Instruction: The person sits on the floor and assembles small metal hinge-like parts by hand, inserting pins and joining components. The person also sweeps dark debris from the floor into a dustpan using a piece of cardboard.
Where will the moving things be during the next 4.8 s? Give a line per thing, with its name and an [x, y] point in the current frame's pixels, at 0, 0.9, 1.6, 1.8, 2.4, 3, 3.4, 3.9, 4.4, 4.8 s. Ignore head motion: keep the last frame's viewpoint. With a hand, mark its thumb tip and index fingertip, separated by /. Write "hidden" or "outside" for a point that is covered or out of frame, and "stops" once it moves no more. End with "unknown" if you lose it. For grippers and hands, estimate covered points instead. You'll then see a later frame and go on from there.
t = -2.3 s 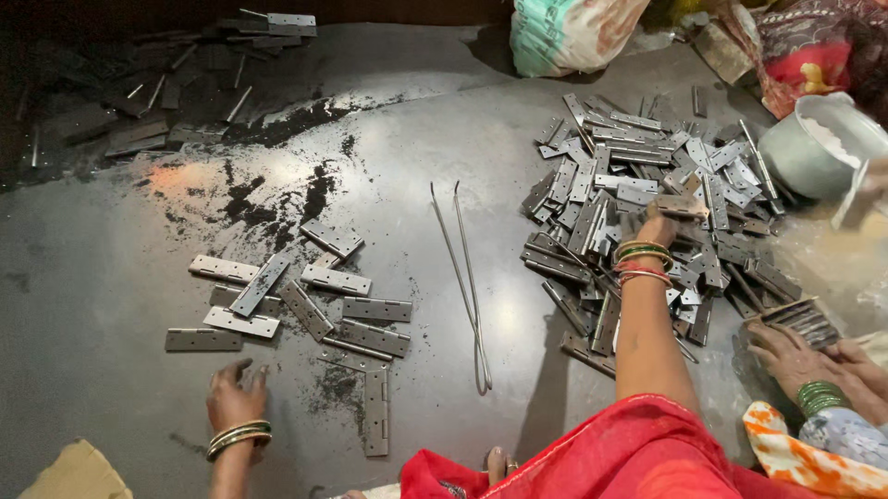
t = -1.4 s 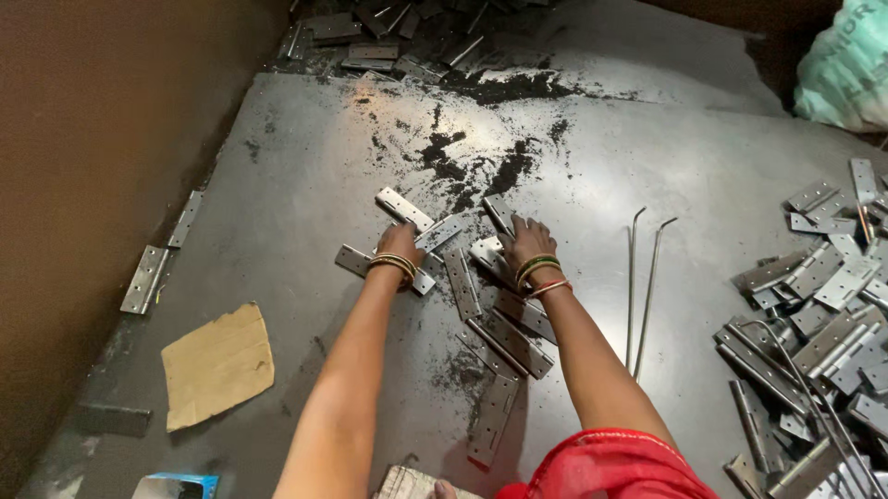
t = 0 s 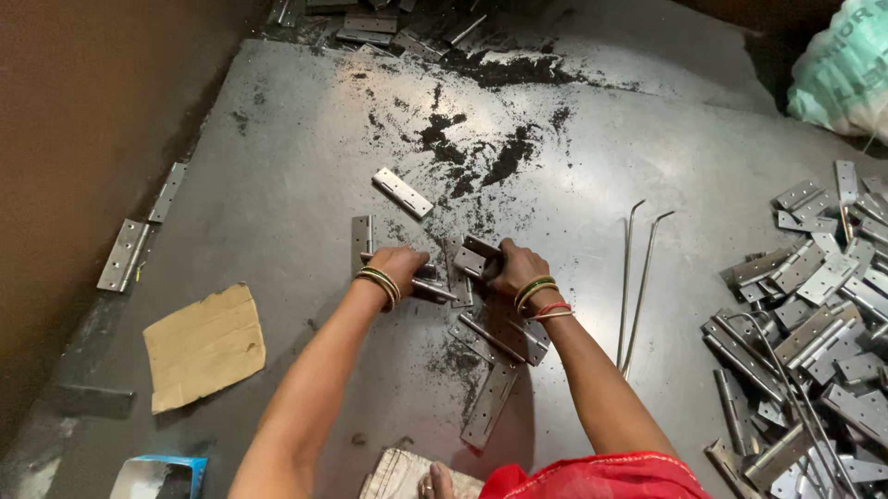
bunch of steel hinges: [447, 272] [416, 333] [405, 329] [409, 318] [391, 329] [558, 324] outside hidden hidden hidden
steel hinge: [362, 243] [362, 243] [362, 243] [362, 243] [362, 243] [362, 243] [362, 243] [362, 243] [356, 227] [458, 244]
bunch of steel hinges: [511, 327] [511, 327] [511, 327] [511, 327] [511, 327] [511, 327] [511, 327] [511, 327] [485, 307] [488, 314]
left hand: [408, 277]/[419, 269] [423, 330]/[419, 306] [411, 328]/[413, 306] [414, 329]/[412, 298] [412, 330]/[397, 316] [439, 354]/[421, 318] [443, 348]/[435, 324] [394, 289]/[379, 278] [367, 249]/[348, 243] [466, 259]/[451, 248]
right hand: [490, 283]/[504, 260] [435, 340]/[423, 326] [416, 344]/[401, 310] [412, 351]/[395, 311] [395, 361]/[378, 333] [563, 326]/[568, 308] outside [778, 329]/[803, 301] [484, 341]/[512, 287] [486, 343]/[509, 318]

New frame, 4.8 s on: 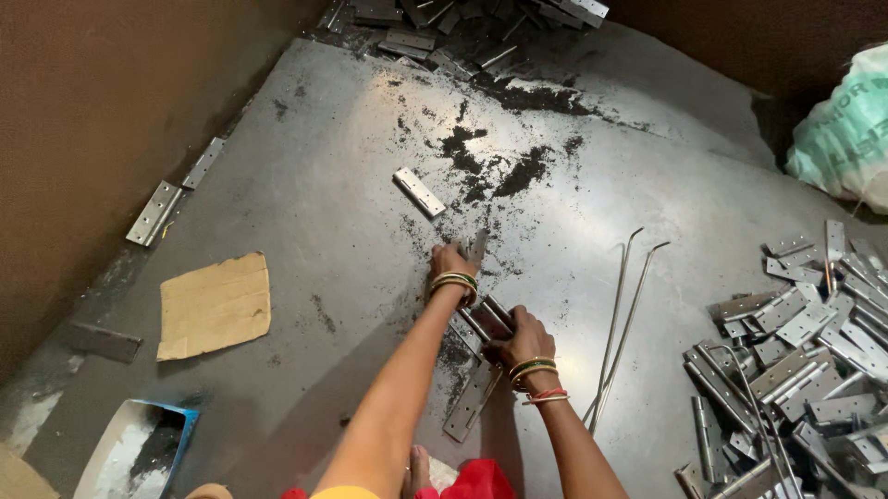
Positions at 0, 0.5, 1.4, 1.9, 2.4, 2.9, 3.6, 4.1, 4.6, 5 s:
steel hinge: [469, 252] [496, 256] hidden hidden hidden hidden hidden hidden hidden hidden
bunch of steel hinges: [491, 320] [506, 324] [533, 282] [532, 301] [589, 321] hidden hidden hidden hidden hidden
steel hinge: [472, 401] [472, 401] [472, 401] [472, 401] [479, 378] [487, 377] [415, 309] [421, 308] [458, 304] [474, 325]
small bunch of steel hinges: [468, 334] [468, 334] [468, 334] [468, 334] [468, 334] [468, 334] [465, 325] [479, 315] [460, 317] [489, 340]
left hand: [477, 266]/[463, 253] [497, 274]/[482, 262] [512, 299]/[524, 274] [490, 299]/[482, 267] [485, 406]/[472, 372] [484, 404]/[475, 382] [414, 318]/[404, 317] [406, 321]/[407, 303] [456, 315]/[453, 301] [469, 324]/[469, 314]
right hand: [487, 346]/[512, 325] [509, 343]/[517, 326] [533, 302]/[544, 260] [534, 310]/[544, 289] [592, 318]/[610, 308] [800, 346]/[860, 338] [481, 328]/[485, 321] [479, 319]/[490, 306] [469, 312]/[476, 299] [480, 325]/[496, 313]

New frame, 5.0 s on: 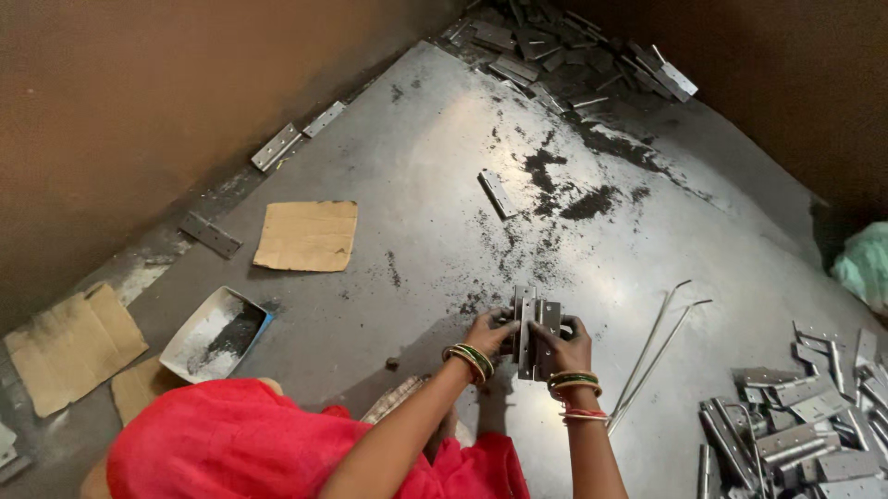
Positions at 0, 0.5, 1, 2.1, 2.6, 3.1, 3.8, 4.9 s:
steel hinge: [497, 194] [497, 194] [497, 194] [482, 221] [588, 288] [716, 348] [500, 397] [360, 328]
small bunch of steel hinges: [541, 337] [619, 365] hidden hidden hidden hidden hidden hidden
left hand: [520, 322]/[520, 314] [549, 373]/[550, 361] [498, 241]/[500, 228] [483, 222]/[481, 222] [580, 306]/[571, 307] outside [347, 331]/[347, 297] [347, 334]/[345, 305]
right hand: [535, 323]/[548, 318] [603, 353]/[617, 356] [686, 392]/[721, 395] [574, 319]/[583, 307] [594, 320]/[599, 309] [682, 374]/[691, 364] [535, 405]/[521, 390] [378, 332]/[371, 315]

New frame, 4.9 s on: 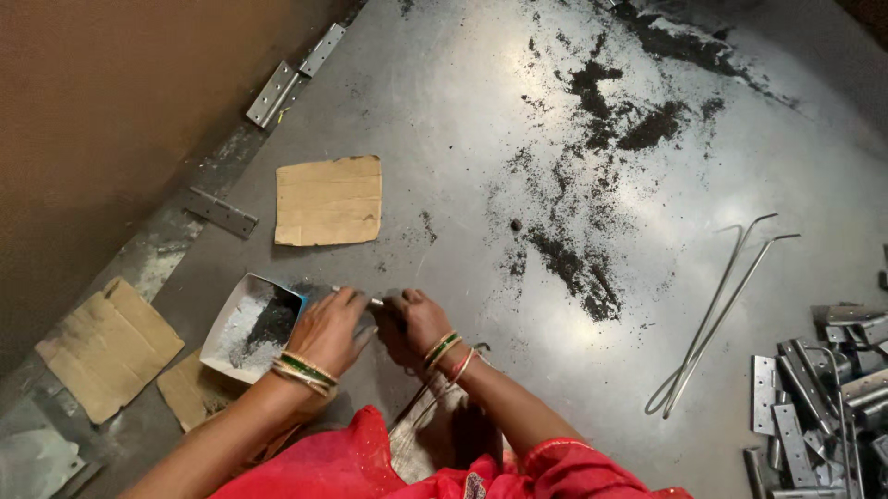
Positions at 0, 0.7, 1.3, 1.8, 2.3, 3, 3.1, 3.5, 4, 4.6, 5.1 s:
steel hinge: [384, 310] [496, 346] [595, 367] [594, 190] [667, 138] outside outside outside outside [799, 159] [672, 61]
left hand: [370, 331]/[364, 298] [371, 374]/[366, 349] [344, 394]/[344, 371] [481, 222]/[472, 190] [521, 134]/[498, 101] [742, 324]/[782, 319] [758, 332]/[790, 323] [801, 267]/[801, 266] [504, 289]/[516, 283] [533, 105]/[502, 71] [543, 105]/[510, 72]
right hand: [404, 312]/[395, 294] [534, 352]/[525, 336] [644, 363]/[617, 349] [619, 216]/[609, 204] [669, 175]/[667, 172] outside outside outside outside [787, 186]/[785, 189] [676, 89]/[679, 78]

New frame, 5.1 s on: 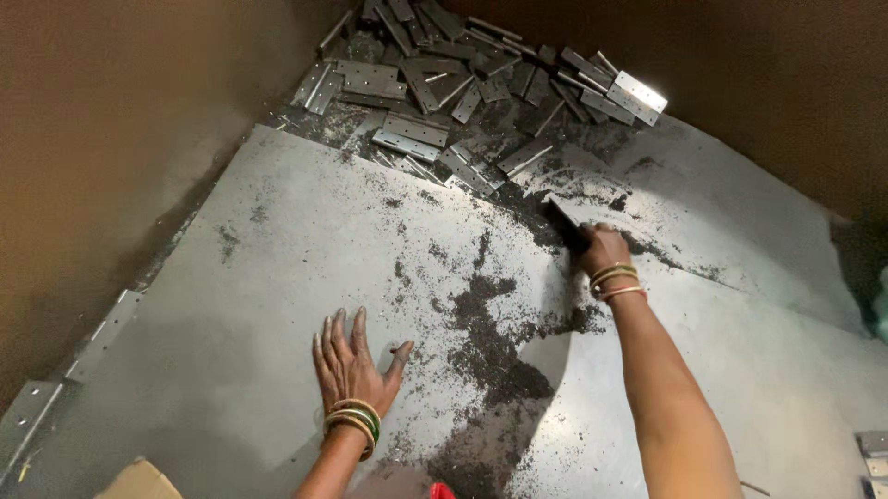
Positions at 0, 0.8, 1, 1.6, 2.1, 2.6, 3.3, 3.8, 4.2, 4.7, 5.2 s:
steel hinge: [565, 225] [505, 210] [509, 240] [543, 296] [478, 226] [434, 201] [584, 290] [585, 361] [548, 369] [506, 314] [423, 464]
piece of brown cardboard: [139, 482] [139, 482] [139, 482] [139, 482] [139, 482] [139, 482] [139, 482] [139, 482] outside outside outside
left hand: [407, 345]/[355, 305] [408, 344]/[352, 306] [407, 346]/[353, 308] [402, 348]/[349, 310] [402, 343]/[347, 308] [405, 348]/[345, 309] [401, 348]/[342, 308] outside outside outside outside
right hand: [577, 250]/[578, 233] [539, 216]/[530, 205] [535, 264]/[523, 253] [561, 322]/[559, 313] [485, 246]/[487, 239] [456, 221]/[449, 211] [603, 312]/[598, 292] [579, 395]/[592, 386] [565, 400]/[563, 384] [514, 341]/[518, 328] [475, 441]/[440, 437]

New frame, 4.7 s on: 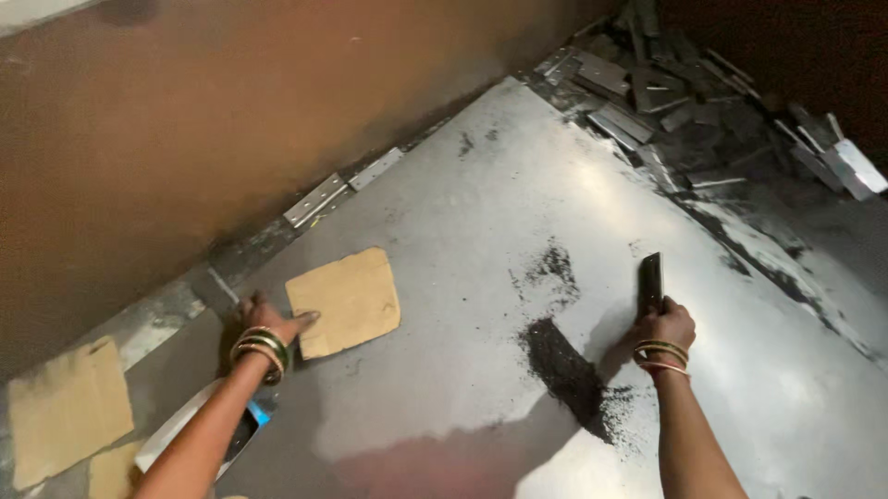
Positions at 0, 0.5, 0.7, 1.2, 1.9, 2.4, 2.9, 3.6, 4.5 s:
steel hinge: [649, 284] [541, 358] [676, 399] [586, 366] [548, 353] [619, 379] [622, 386] [539, 369] [629, 370]
piece of brown cardboard: [344, 301] [347, 314] [370, 316] [494, 336] [421, 335] [140, 398] [169, 425] [394, 343] [443, 340]
dark powdery debris: [566, 374] [566, 374] [566, 374] [548, 362] [443, 339] [171, 375] [214, 450] stops
left hand: [316, 317]/[255, 288] [328, 321]/[311, 267] [365, 328]/[360, 304] [482, 349]/[475, 314] [405, 355]/[402, 335] [119, 438]/[89, 425] [109, 496]/[124, 443] [384, 358]/[376, 344] [428, 350]/[417, 345]
right hand: [649, 307]/[654, 300] [590, 359]/[564, 343] [679, 429]/[687, 414] [581, 395]/[591, 380] [550, 382]/[561, 366] [613, 405]/[632, 396] [619, 399]/[636, 391] [549, 398]/[554, 387] [621, 385]/[634, 375]

